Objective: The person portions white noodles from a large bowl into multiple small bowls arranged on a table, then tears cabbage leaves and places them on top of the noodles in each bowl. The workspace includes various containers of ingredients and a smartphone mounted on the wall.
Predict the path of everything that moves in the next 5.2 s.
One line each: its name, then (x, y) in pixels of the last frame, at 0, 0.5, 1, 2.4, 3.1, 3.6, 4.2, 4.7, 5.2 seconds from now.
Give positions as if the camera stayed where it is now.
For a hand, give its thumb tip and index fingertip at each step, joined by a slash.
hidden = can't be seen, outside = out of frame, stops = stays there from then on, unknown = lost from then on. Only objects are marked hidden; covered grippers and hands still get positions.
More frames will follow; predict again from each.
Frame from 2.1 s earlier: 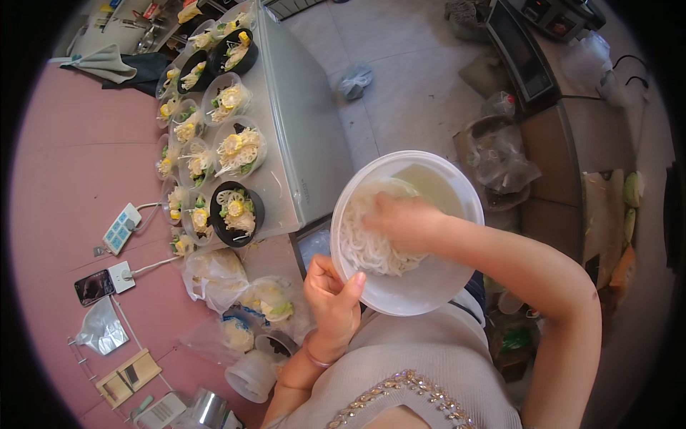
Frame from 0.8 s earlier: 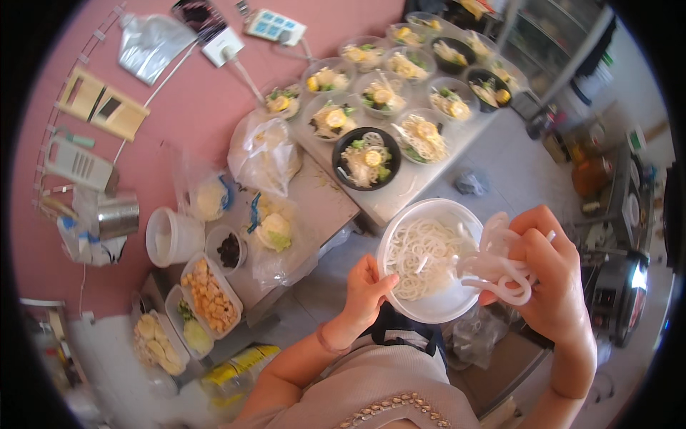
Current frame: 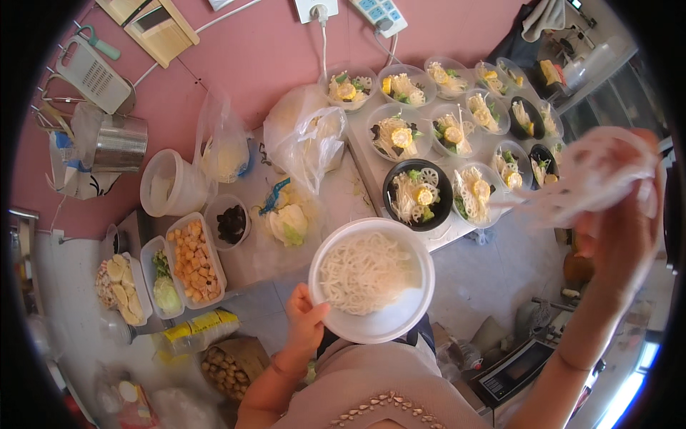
large white plastic bowl of noodles: (372, 280) (328, 279) (352, 257) (325, 277) (346, 237) (341, 220) (338, 204) (331, 209) (331, 212)
handful of white noodles: (590, 177) (419, 190) stops
handful of white noodles: hidden hidden hidden hidden (345, 243) (325, 194) (395, 68) (416, 101) (398, 129)
left hand: (328, 303)/(314, 299) (289, 316)/(279, 307) (312, 294)/(299, 295) (310, 328)/(299, 330) (325, 280)/(314, 288) (326, 253)/(312, 265) (324, 239)/(311, 253) (307, 249)/(296, 258) (305, 252)/(295, 260)
right hand: (626, 185)/(598, 147) (454, 180)/(450, 160) (361, 264)/(350, 250) outside (368, 242)/(356, 240) (360, 181)/(323, 177) (423, 42)/(412, 28) (419, 97)/(409, 89) (425, 90)/(421, 86)

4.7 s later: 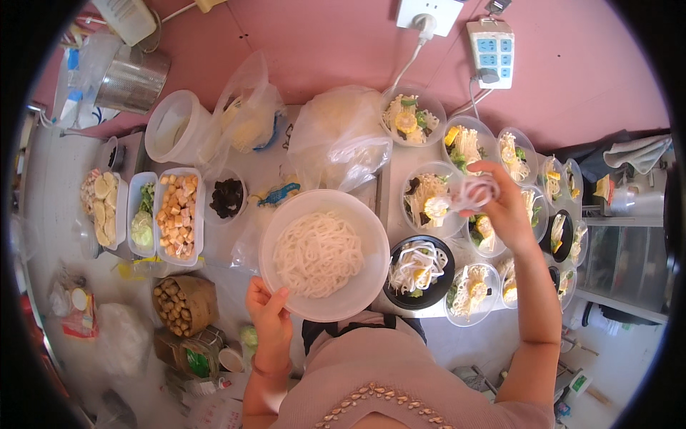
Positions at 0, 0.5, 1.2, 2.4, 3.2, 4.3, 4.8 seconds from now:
large white plastic bowl of noodles: (324, 255) (323, 257) (322, 258) (344, 250) (343, 230) (338, 233) (354, 232)
handful of white noodles: (469, 195) (433, 196) stops
handful of white noodles: hidden hidden hidden (328, 240) (434, 167) (409, 119) (409, 119)
left hand: (284, 287)/(270, 290) (281, 291)/(269, 293) (275, 291)/(264, 290) (306, 284)/(286, 287) (310, 256)/(292, 262) (298, 264)/(281, 269) (315, 265)/(295, 267)
right hand: (475, 190)/(470, 174) (485, 179)/(484, 171) (578, 158)/(579, 146) (343, 249)/(335, 244) (412, 147)/(396, 128) (492, 38)/(460, 41) (353, 237)/(338, 226)

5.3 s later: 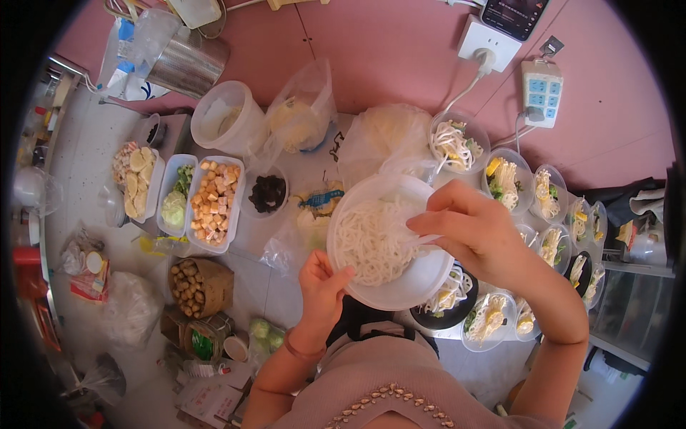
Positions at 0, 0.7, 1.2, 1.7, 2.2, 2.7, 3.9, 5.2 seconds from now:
large white plastic bowl of noodles: (391, 242) (387, 241) (376, 240) (373, 241) (370, 242) stops
handful of white noodles: (413, 227) (625, 206) (583, 162) (634, 152) (537, 173) (539, 163) (504, 179) (512, 184)
left hand: (352, 266)/(333, 268) (344, 263)/(327, 265) (330, 264)/(315, 264) (326, 267)/(311, 266) (320, 269)/(309, 265) (319, 267)/(308, 265) (319, 269)/(309, 260) (320, 265)/(313, 257)

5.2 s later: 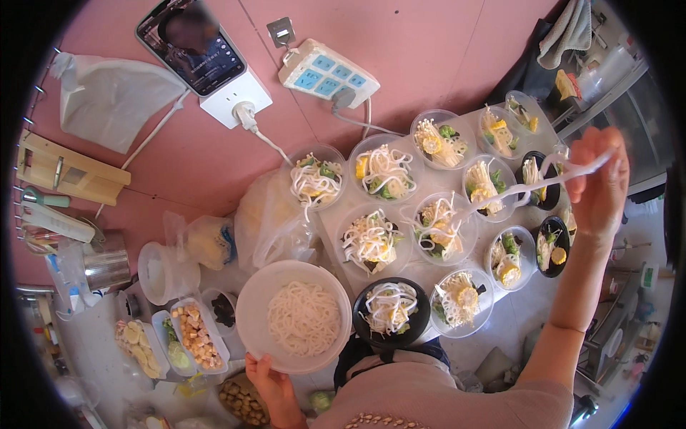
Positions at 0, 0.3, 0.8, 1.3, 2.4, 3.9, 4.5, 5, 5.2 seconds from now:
large white plastic bowl of noodles: (294, 317) (294, 317) (296, 319) (305, 323) (303, 368) (302, 385) (287, 370) stops
handful of white noodles: hidden hidden hidden (297, 319) outside (461, 301) stops
left hand: (264, 355)/(259, 351) (265, 354)/(260, 349) (266, 356)/(260, 352) (272, 368)/(263, 362) (273, 394)/(267, 394) outside/(288, 425) (278, 418)/(276, 414) stops
right hand: (621, 156)/(598, 147) (661, 150)/(645, 123) (467, 215)/(462, 209) (313, 335)/(300, 329) outside (400, 244)/(398, 234) (372, 225)/(375, 217) (411, 110)/(400, 115) (404, 73)/(397, 77)

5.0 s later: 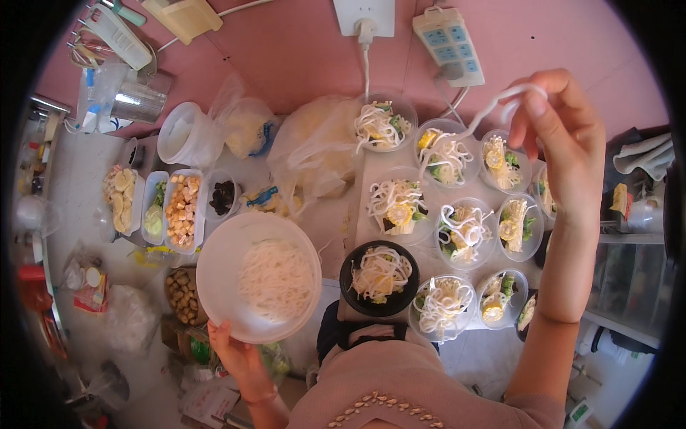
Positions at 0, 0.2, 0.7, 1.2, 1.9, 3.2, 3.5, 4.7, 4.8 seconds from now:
large white plastic bowl of noodles: (258, 278) (260, 278) (295, 274) (301, 259) (318, 214) (275, 249) (272, 249) (258, 256) (258, 257)
handful of white noodles: hidden hidden hidden (288, 264) (526, 36) (593, 151) (593, 182) (444, 48) (460, 52)
left hand: (222, 320)/(220, 314) (223, 320)/(222, 315) (247, 322)/(238, 320) (257, 301)/(245, 306) (272, 247)/(259, 260) (230, 286)/(230, 289) (230, 286)/(229, 291) (226, 296)/(222, 302) (224, 298)/(221, 302)
right hand: (531, 96)/(519, 96) (526, 77)/(518, 77) (295, 297)/(265, 285) (302, 283)/(292, 271) unknown

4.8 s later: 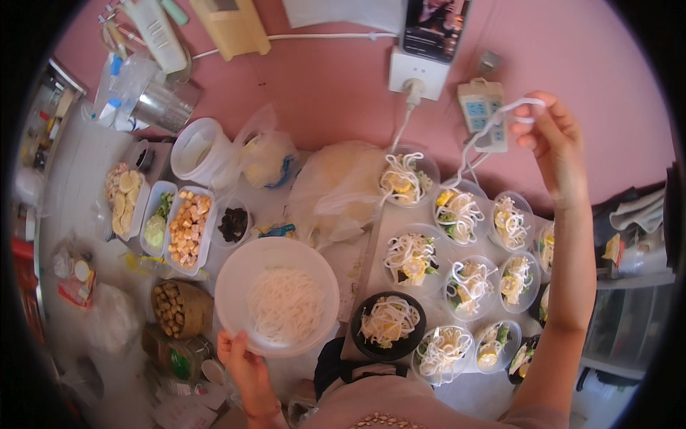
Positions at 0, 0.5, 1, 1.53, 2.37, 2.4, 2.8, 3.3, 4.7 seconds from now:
large white plastic bowl of noodles: (277, 297) (274, 295) (374, 309) (409, 326) (450, 327) (452, 328) (413, 320) (353, 347) (490, 368)
handful of white noodles: (493, 123) (566, 239) (541, 258) (517, 274) stops
handful of white noodles: hidden hidden hidden (395, 319) (607, 379) (609, 380) (621, 371) (507, 352) (543, 367)
left hand: (238, 333)/(234, 337) (247, 343)/(233, 327) (311, 352)/(298, 342) (344, 361)/(327, 361) (385, 344)/(368, 350) (385, 344)/(369, 349) (335, 351)/(330, 347) (300, 411)/(280, 393) outside
right hand: (539, 105)/(526, 99) (599, 248)/(596, 237) (496, 322)/(503, 292) (417, 331)/(406, 323) unknown

